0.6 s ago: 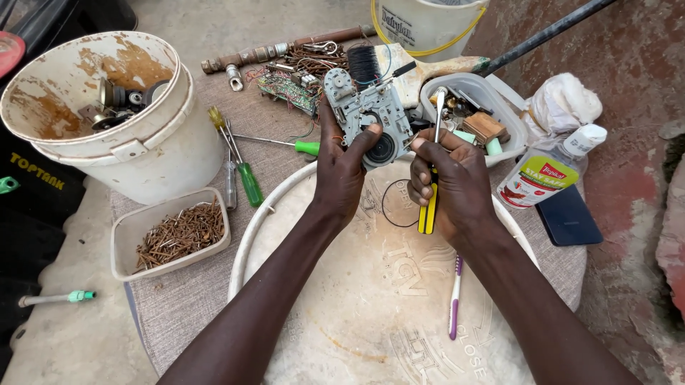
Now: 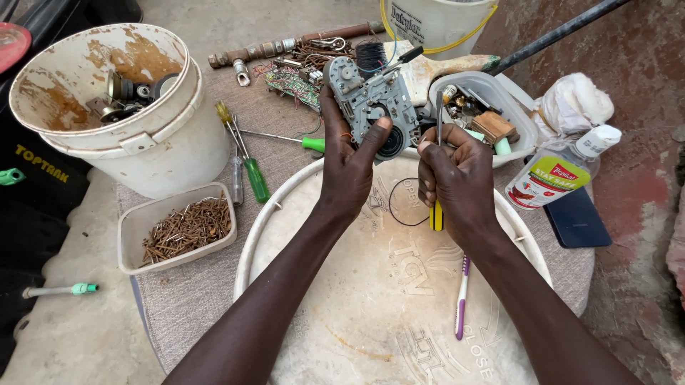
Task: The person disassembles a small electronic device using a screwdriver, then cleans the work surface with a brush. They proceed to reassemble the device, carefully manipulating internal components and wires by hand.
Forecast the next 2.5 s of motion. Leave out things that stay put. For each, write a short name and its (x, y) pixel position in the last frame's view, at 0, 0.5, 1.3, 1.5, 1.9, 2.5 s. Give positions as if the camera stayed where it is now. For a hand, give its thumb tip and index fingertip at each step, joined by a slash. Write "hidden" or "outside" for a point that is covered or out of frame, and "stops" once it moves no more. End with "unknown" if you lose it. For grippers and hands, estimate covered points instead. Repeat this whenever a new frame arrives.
yellow and black screwdriver: (438, 163) (446, 156) (460, 160) (467, 167) (461, 170) (467, 168)
left hand: (386, 118)/(333, 66) (386, 127)/(338, 74) (404, 132)/(347, 69) (396, 130)/(340, 73) (396, 130)/(336, 72) (392, 125)/(332, 68)
right hand: (419, 146)/(417, 142) (423, 148)/(420, 127) (422, 145)/(423, 136) (423, 147)/(427, 150) (425, 150)/(429, 154) (433, 143)/(435, 152)

